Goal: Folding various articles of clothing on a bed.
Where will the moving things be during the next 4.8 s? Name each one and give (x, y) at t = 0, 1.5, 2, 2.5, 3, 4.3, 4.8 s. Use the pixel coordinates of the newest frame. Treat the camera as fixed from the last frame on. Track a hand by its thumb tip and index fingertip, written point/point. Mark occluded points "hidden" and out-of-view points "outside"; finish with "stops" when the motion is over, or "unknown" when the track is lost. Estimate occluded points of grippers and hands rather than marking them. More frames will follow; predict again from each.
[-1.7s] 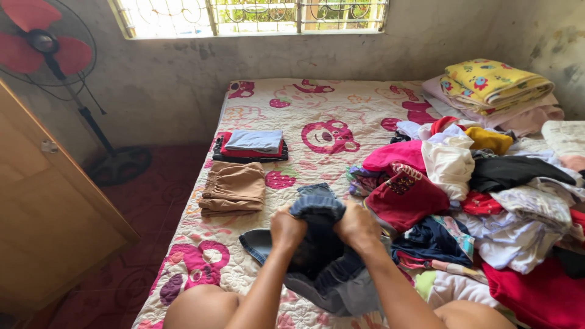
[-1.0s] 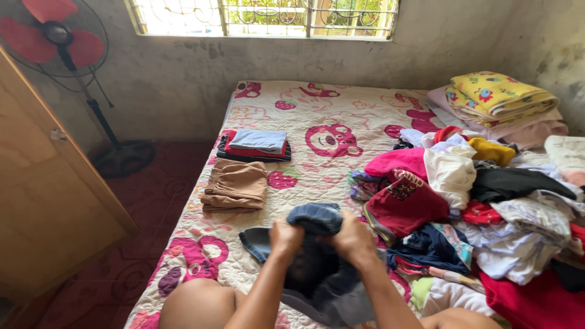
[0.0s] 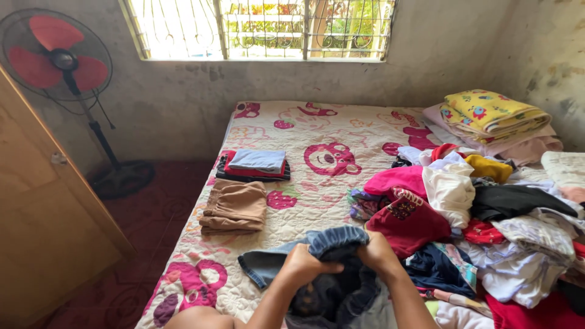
blue denim jeans: (334, 281) (326, 272) (346, 278) (342, 253) (329, 265) (334, 270) (345, 277)
left hand: (334, 264)/(321, 264) (323, 243)/(307, 242) (347, 249)/(338, 241) (329, 212)/(331, 216) (312, 230)/(304, 230) (329, 238)/(315, 234) (341, 246)/(343, 243)
right hand: (348, 247)/(344, 238) (341, 233)/(344, 227) (362, 229)/(364, 221) (359, 210)/(364, 204) (334, 237)/(344, 223) (338, 235)/(336, 221) (352, 230)/(357, 223)

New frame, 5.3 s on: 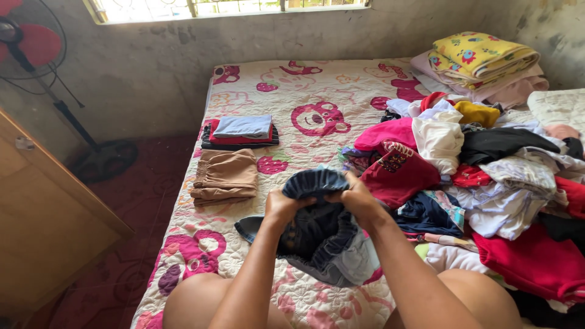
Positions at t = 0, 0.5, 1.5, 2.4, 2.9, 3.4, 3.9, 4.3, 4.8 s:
blue denim jeans: (320, 228) (335, 231) (335, 225) (339, 228) (323, 223) (319, 221) (320, 220) (312, 211) (315, 206)
left hand: (314, 201)/(301, 198) (325, 199)/(327, 195) (326, 200)/(325, 195) (327, 203)/(334, 198) (302, 181)/(313, 185) (310, 173)/(316, 181) (297, 184)/(286, 195) (236, 215)/(225, 227) (261, 166)/(263, 167)
right hand: (326, 199)/(326, 176) (334, 191)/(336, 165) (334, 187)/(334, 172) (332, 179)/(330, 170) (320, 176)/(328, 165) (317, 181)/(319, 176) (350, 160)/(343, 166) (533, 88)/(528, 93) (486, 149)/(489, 142)

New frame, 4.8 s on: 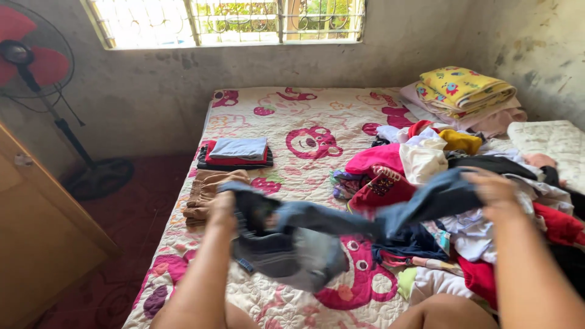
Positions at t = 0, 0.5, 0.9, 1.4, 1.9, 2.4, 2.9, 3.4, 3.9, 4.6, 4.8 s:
blue denim jeans: (306, 228) (315, 232) (325, 231) (332, 219) (317, 270) (296, 263) (323, 256) (327, 254) (308, 257) (308, 254) (315, 250)
left hand: (255, 188)/(258, 189) (304, 195)/(307, 183) (297, 212)/(289, 193) (288, 198)/(285, 197) (306, 238)/(298, 221) (275, 223)/(267, 216) (316, 250)/(296, 212) (307, 217)/(308, 220) (282, 217)/(277, 212) (287, 216)/(279, 196) (295, 209)/(296, 210)
right hand: (465, 177)/(468, 171) (337, 213)/(350, 173) (342, 194)/(332, 180) (383, 194)/(379, 184) (316, 230)/(324, 219) (297, 246)/(297, 223) (329, 224)/(325, 218) (325, 221)/(339, 207) (305, 233)/(301, 216) (309, 226)/(304, 217) (315, 220)/(322, 200)

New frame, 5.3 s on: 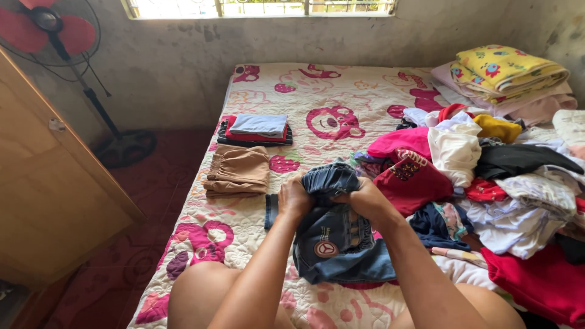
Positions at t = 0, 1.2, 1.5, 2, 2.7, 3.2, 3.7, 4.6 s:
blue denim jeans: (334, 228) (358, 224) (343, 225) (351, 226) (347, 228) (339, 237) (346, 231) (335, 233)
left hand: (312, 192)/(307, 181) (352, 196)/(343, 190) (314, 185)/(305, 182) (339, 201)/(320, 197) (337, 196)/(332, 195) (311, 199)/(301, 199) (337, 209)/(325, 200) (325, 208)/(313, 195)
right hand: (335, 195)/(334, 191) (368, 176)/(372, 169) (340, 195)/(345, 180) (356, 189)/(358, 179) (349, 181)/(359, 175) (334, 210)/(337, 200) (351, 194)/(354, 192) (340, 205)/(341, 203)

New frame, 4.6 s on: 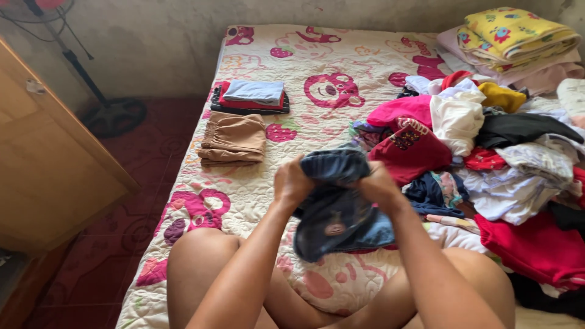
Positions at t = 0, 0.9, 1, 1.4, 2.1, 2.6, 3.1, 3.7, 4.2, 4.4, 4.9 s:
blue denim jeans: (336, 206) (338, 207) (334, 207) (337, 206) (336, 206) (335, 207) (356, 206) (349, 205) (340, 204) (347, 199) (348, 202)
left hand: (327, 180)/(315, 167) (331, 181)/(318, 163) (321, 176)/(309, 159) (322, 170)/(316, 169) (322, 168)/(316, 163) (315, 169)/(309, 162) (348, 183)/(345, 176) (341, 174)/(335, 175) (334, 172)/(314, 173) (332, 175)/(313, 173) (341, 174)/(337, 171)
right hand: (342, 177)/(343, 175) (346, 178)/(347, 171) (337, 184)/(338, 173) (345, 171)/(354, 162) (338, 174)/(349, 165) (339, 183)/(335, 170) (365, 163)/(370, 148) (344, 169)/(341, 167) (357, 173)/(357, 165) (368, 161)/(365, 162) (374, 166)/(369, 162)

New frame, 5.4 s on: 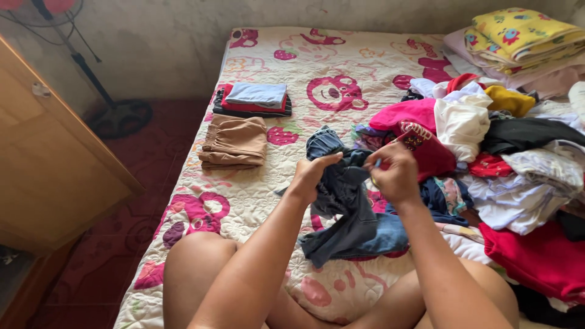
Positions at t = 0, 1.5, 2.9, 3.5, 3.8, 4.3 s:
blue denim jeans: (347, 199) (349, 197) (341, 196) (350, 211) (351, 210) (351, 218)
left hand: (343, 155)/(341, 160) (336, 151)/(329, 143) (339, 135)/(339, 145) (359, 160)/(357, 162) (352, 174)/(346, 161) (353, 176)/(339, 168)
right hand: (370, 164)/(375, 157) (410, 123)/(400, 130) (354, 154)/(356, 148) (361, 168)/(360, 153) (362, 175)/(368, 161) (369, 169)/(365, 170)

